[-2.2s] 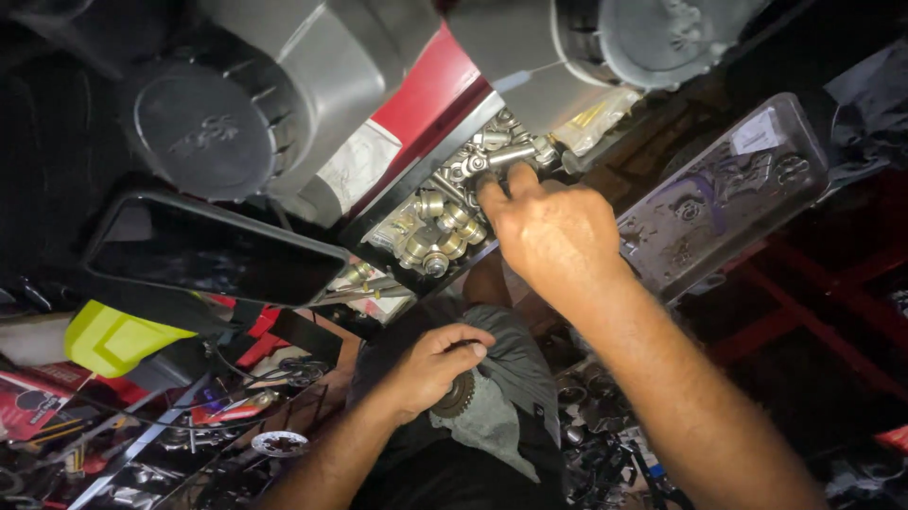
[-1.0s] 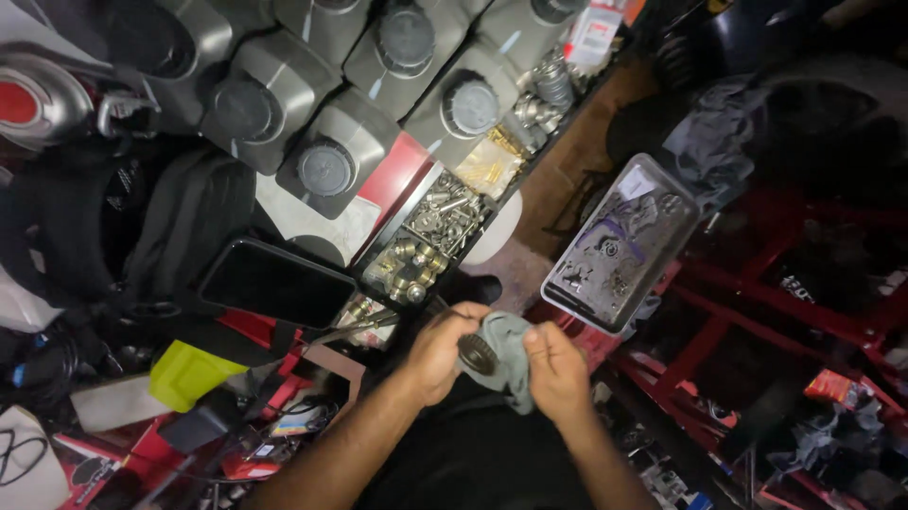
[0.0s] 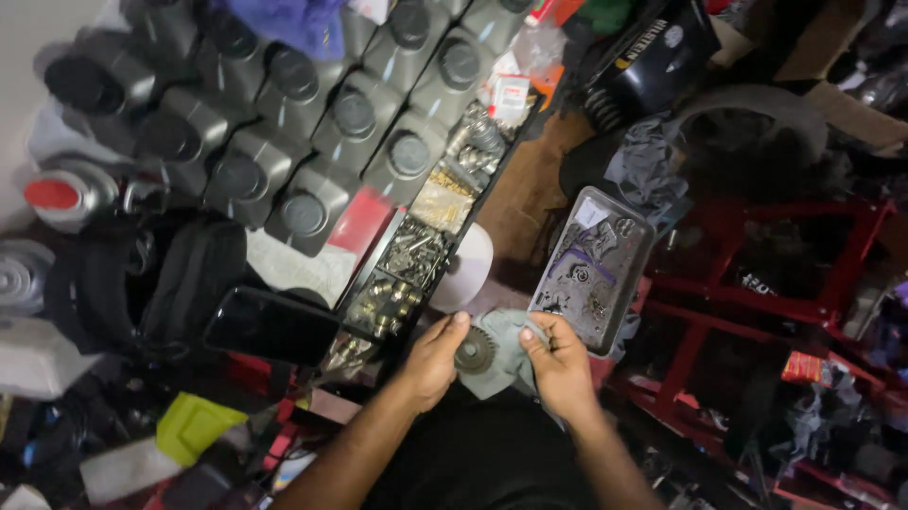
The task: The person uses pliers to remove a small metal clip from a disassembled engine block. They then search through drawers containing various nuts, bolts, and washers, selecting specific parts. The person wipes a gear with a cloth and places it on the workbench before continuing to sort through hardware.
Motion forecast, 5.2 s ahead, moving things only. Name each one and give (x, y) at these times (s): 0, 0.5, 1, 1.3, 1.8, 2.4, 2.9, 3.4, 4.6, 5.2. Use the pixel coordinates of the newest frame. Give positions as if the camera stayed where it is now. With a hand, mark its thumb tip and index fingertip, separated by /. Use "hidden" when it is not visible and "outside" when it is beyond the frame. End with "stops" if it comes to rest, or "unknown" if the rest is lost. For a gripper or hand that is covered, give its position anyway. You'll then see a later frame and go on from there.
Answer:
dark metal gear: (474, 350) (514, 343) (573, 366) (586, 360) (695, 415) (684, 465) (655, 450) (607, 509) outside outside
grey cloth rag: (504, 354) (502, 331) (583, 356) (540, 373) (560, 380) (653, 432) (607, 438) (570, 494) outside outside
left hand: (465, 314)/(482, 321) (480, 318)/(495, 326) (566, 371)/(579, 343) (559, 337)/(551, 325) (559, 357)/(568, 335) (666, 428)/(648, 409) (605, 440)/(618, 407) (582, 492)/(573, 462) outside/(645, 504) outside
right hand: (526, 331)/(525, 320) (524, 343)/(515, 321) (586, 369)/(577, 346) (632, 410)/(631, 372) (695, 439)/(690, 428) (713, 480)/(706, 470) (698, 505)/(690, 493) outside outside outside

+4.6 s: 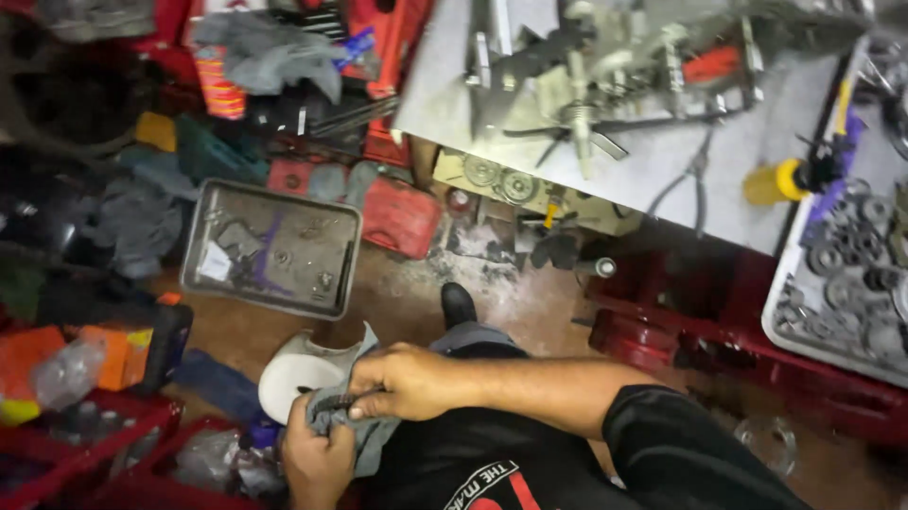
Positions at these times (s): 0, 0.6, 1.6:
dark metal gear: (336, 404) (358, 381) (366, 388)
grey cloth rag: (357, 421) (345, 400) (353, 388)
left hand: (337, 427)/(325, 399) (320, 380)/(329, 372) (333, 387)/(339, 366)
right hand: (354, 420)/(358, 400) (367, 399)/(366, 375) (374, 420)/(378, 399)

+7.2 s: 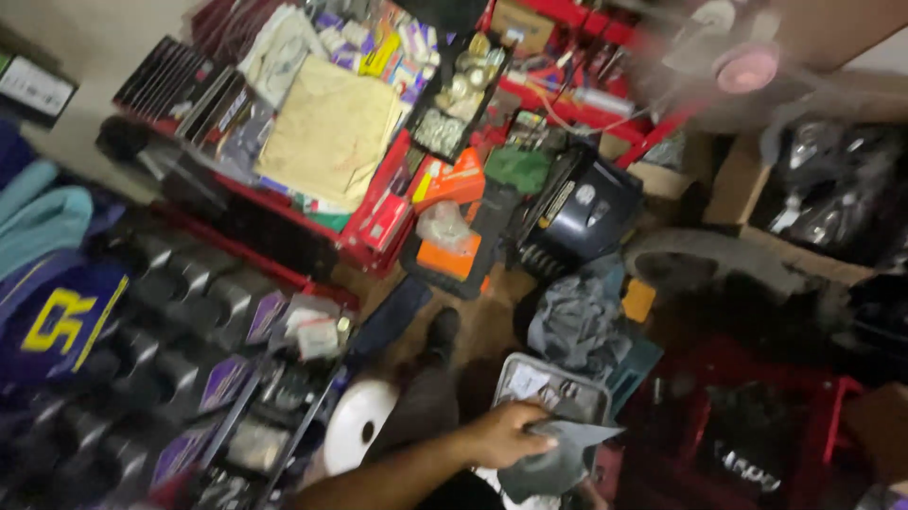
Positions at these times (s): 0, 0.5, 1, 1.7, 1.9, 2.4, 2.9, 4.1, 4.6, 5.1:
grey cloth rag: (556, 453) (497, 269) (454, 275) (456, 269) (454, 266) (454, 253) (459, 265) (439, 175) stops
black-handled screwdriver tool with teal band: hidden hidden (458, 296) (458, 289) (456, 287) (454, 272) (455, 288) hidden hidden hidden
left hand: (552, 439)/(548, 437) (493, 281)/(483, 271) (447, 269)/(448, 264) (450, 268)/(453, 267) (450, 265)/(453, 266) (449, 255)/(450, 257) (451, 269)/(452, 271) (424, 179)/(422, 173) (423, 192)/(418, 181) (421, 187)/(418, 178)

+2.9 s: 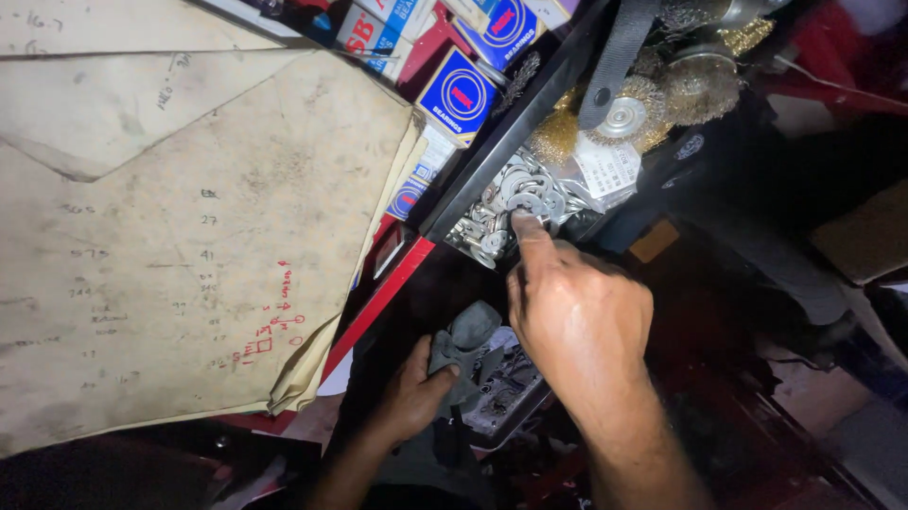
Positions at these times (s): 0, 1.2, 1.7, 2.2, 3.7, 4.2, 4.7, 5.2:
left hand: (453, 369)/(453, 351) (435, 375)/(431, 349) (428, 371)/(420, 337) (425, 365)/(421, 337) (420, 391)/(420, 335) (421, 366)/(421, 334) (415, 363)/(419, 333) (414, 364)/(422, 329)
right hand: (521, 269)/(519, 218) (533, 250)/(517, 193) (520, 256)/(499, 197) (514, 259)/(483, 203) (590, 302)/(553, 250) (537, 328)/(526, 256) (539, 298)/(564, 218) (527, 309)/(548, 223)

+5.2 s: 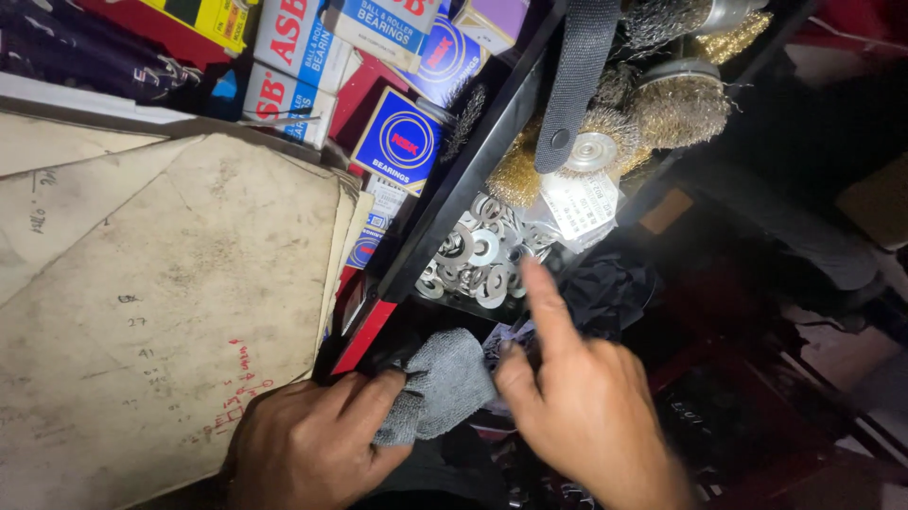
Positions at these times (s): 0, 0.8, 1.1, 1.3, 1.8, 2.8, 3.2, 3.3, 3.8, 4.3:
grey cloth rag: (440, 384) (440, 384) (428, 402) (425, 403) (420, 403) (370, 351) (584, 466) (607, 482) (634, 366) (715, 199)
black-handled screwdriver tool with teal band: hidden hidden hidden hidden hidden hidden hidden hidden (639, 442) (672, 325)
left hand: (397, 414)/(402, 379) (398, 417)/(402, 377) (400, 416)/(402, 378) (400, 417)/(401, 377) (393, 421)/(399, 377) (354, 344)/(327, 320) (601, 473)/(584, 446) (616, 481)/(619, 462) (676, 352)/(656, 332) (723, 207)/(732, 175)
right hand: (511, 350)/(530, 252) (468, 338)/(539, 258) (450, 369)/(497, 271) (452, 368)/(502, 302) (485, 368)/(482, 293) outside/(518, 478) outside outside (627, 466)/(614, 451) (656, 345)/(659, 319)

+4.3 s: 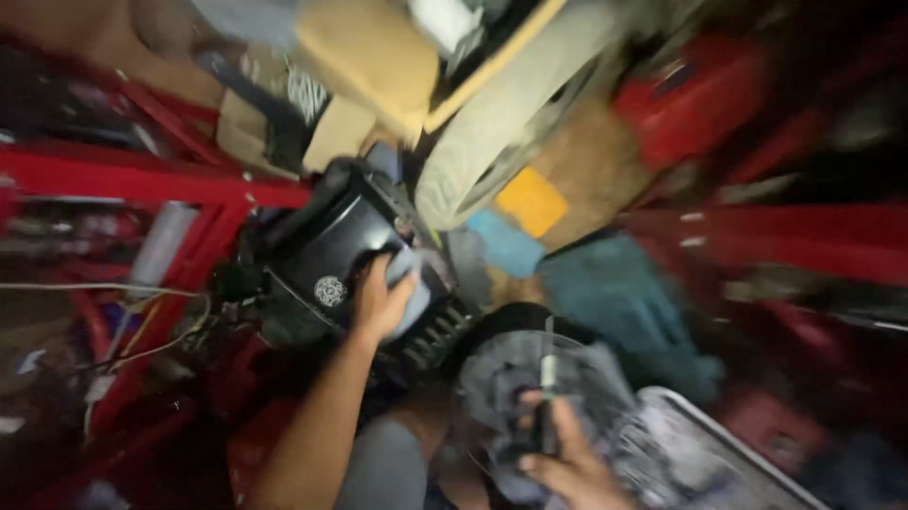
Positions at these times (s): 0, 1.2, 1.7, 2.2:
grey cloth rag: (407, 286) (154, 412) (178, 418) (206, 425)
black-handled screwdriver tool with teal band: (548, 390) (542, 318) (534, 309) (533, 307)
left hand: (413, 282)/(390, 261) (110, 399)/(93, 402) unknown
right hand: (526, 467)/(528, 406) (533, 374)/(532, 321) (522, 362)/(528, 307) (522, 358)/(524, 303)

